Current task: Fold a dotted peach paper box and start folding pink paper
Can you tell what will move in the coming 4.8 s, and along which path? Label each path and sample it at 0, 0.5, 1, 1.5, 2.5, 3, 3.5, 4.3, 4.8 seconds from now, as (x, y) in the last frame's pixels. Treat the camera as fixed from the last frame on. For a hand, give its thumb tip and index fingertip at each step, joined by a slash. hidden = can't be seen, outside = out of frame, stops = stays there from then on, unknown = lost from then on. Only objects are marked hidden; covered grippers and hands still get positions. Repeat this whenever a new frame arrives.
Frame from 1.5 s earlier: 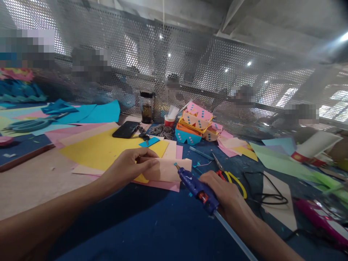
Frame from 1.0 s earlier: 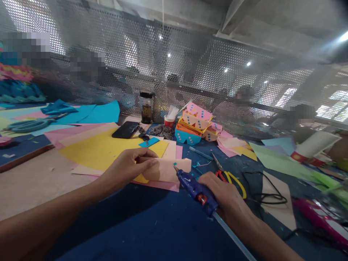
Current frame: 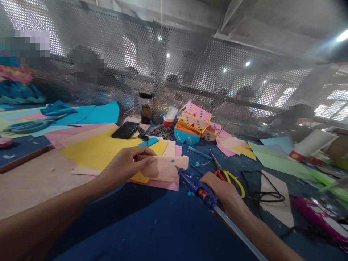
folded peach paper with blue dots: (164, 167) (164, 167) (164, 168) (165, 168) (165, 168) (164, 168) (164, 167) (152, 141) (160, 149)
blue hot glue gun: (198, 189) (199, 189) (199, 189) (199, 189) (198, 190) (198, 189) (205, 182) (210, 172) (215, 176)
left hand: (156, 157)/(154, 159) (157, 157)/(154, 159) (157, 158)/(154, 159) (157, 158)/(155, 159) (157, 158)/(154, 160) (156, 158)/(154, 159) (155, 157)/(153, 159) (144, 140)/(142, 146) (149, 146)/(147, 153)
right hand: (204, 195)/(199, 192) (205, 193)/(199, 191) (205, 193)/(200, 192) (207, 193)/(200, 192) (206, 192)/(202, 193) (204, 191)/(202, 193) (204, 188)/(205, 191) (208, 180)/(210, 182) (215, 183)/(222, 190)

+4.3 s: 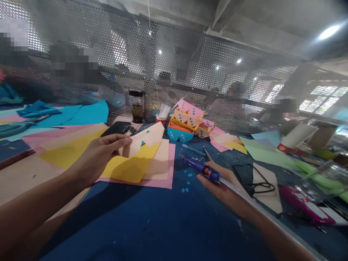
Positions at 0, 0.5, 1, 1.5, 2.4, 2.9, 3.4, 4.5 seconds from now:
folded peach paper with blue dots: (142, 140) (151, 148) (151, 150) (151, 151) (158, 165) stops
blue hot glue gun: (202, 168) (208, 172) (205, 173) (207, 170) (197, 182) (194, 184) (193, 184) (193, 188)
left hand: (134, 139)/(133, 146) (140, 145)/(138, 153) (141, 146)/(138, 155) (141, 147)/(139, 153) (149, 156)/(147, 159) (150, 156)/(147, 159) (150, 157)/(147, 158) (148, 154)/(146, 157)
right hand: (200, 175)/(203, 177) (208, 179)/(214, 185) (206, 179)/(212, 186) (207, 179)/(212, 187) (200, 188)/(194, 183) (201, 190)/(192, 183) (196, 186)/(192, 183) (196, 190)/(191, 186)

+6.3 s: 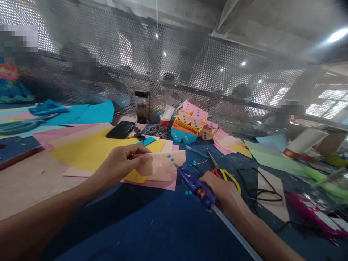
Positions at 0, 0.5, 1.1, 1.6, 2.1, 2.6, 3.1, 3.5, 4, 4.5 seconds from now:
blue hot glue gun: (197, 188) (197, 188) (197, 187) (198, 187) (205, 181) (217, 179) (218, 190) (216, 191) (218, 186) (224, 184)
right hand: (201, 189)/(200, 190) (203, 190)/(200, 191) (203, 191)/(200, 191) (204, 189)/(201, 190) (203, 188)/(200, 183) (216, 189)/(219, 192) (220, 199)/(226, 202) (219, 200)/(226, 204) (219, 195)/(228, 200) (221, 194)/(220, 194)

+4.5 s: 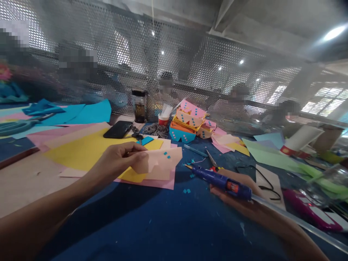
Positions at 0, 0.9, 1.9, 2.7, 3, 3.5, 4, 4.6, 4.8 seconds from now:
folded peach paper with blue dots: (158, 161) (159, 164) (161, 166) (157, 172) (154, 175) (152, 180) (151, 182) (150, 185) (149, 186)
blue hot glue gun: (222, 182) (201, 198) (199, 200) (196, 211) (195, 219) (192, 224) (192, 225) (191, 229) (191, 230)
left hand: (148, 153)/(145, 155) (149, 155)/(147, 157) (150, 156)/(147, 158) (148, 159)/(145, 160) (145, 161)/(144, 163) (143, 165)/(144, 166) (141, 167)/(143, 167) (143, 170)/(143, 169) (144, 170)/(144, 169)
right hand: (219, 192)/(218, 192) (208, 187)/(199, 184) (206, 186)/(198, 183) (205, 193)/(196, 192) (200, 198)/(194, 196) (199, 203)/(192, 201) (197, 203)/(191, 201) (196, 206)/(190, 204) (196, 206)/(190, 205)

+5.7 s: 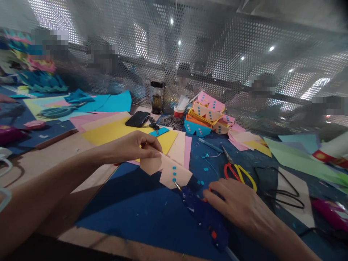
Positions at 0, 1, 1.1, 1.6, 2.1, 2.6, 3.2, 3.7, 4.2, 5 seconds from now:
folded peach paper with blue dots: (166, 170) (177, 159) (180, 161) (184, 167) (187, 169) (187, 164) (181, 150) (185, 150) (186, 149) (187, 153)
blue hot glue gun: (205, 215) (226, 152) (226, 152) (227, 153) (232, 152) (236, 151) (207, 179) (194, 181) stops
left hand: (161, 154)/(160, 154) (165, 153)/(169, 150) (167, 156)/(171, 152) (172, 160)/(175, 157) (173, 163)/(173, 159) (172, 158)/(169, 159) (168, 149)/(168, 148) (168, 150)/(169, 149) (166, 151)/(168, 148) (168, 153)/(169, 150)
right hand: (210, 197)/(205, 194) (217, 159)/(215, 159) (215, 157)/(212, 157) (212, 160)/(211, 161) (214, 161)/(213, 162) (220, 156)/(217, 156) (202, 181)/(203, 180) (192, 183)/(190, 180) (199, 189)/(193, 183) (201, 189)/(195, 185)

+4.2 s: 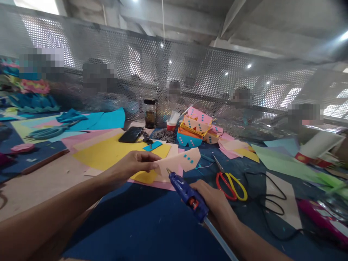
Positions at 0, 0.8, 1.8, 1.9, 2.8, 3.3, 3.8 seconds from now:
folded peach paper with blue dots: (178, 162) (179, 166) (178, 165) (178, 165) (179, 166) (181, 169) (182, 169)
blue hot glue gun: (189, 196) (188, 195) (183, 205) (183, 204) (185, 200) stops
left hand: (159, 166)/(162, 162) (161, 167)/(163, 164) (160, 165)/(161, 163) (160, 165)/(161, 163) (162, 168)/(164, 165) (162, 171)/(165, 166) (163, 171)/(166, 169)
right hand: (193, 201)/(186, 196) (194, 201)/(189, 198) (192, 207)/(186, 204) (192, 206)/(186, 204) (192, 203)/(187, 201) stops

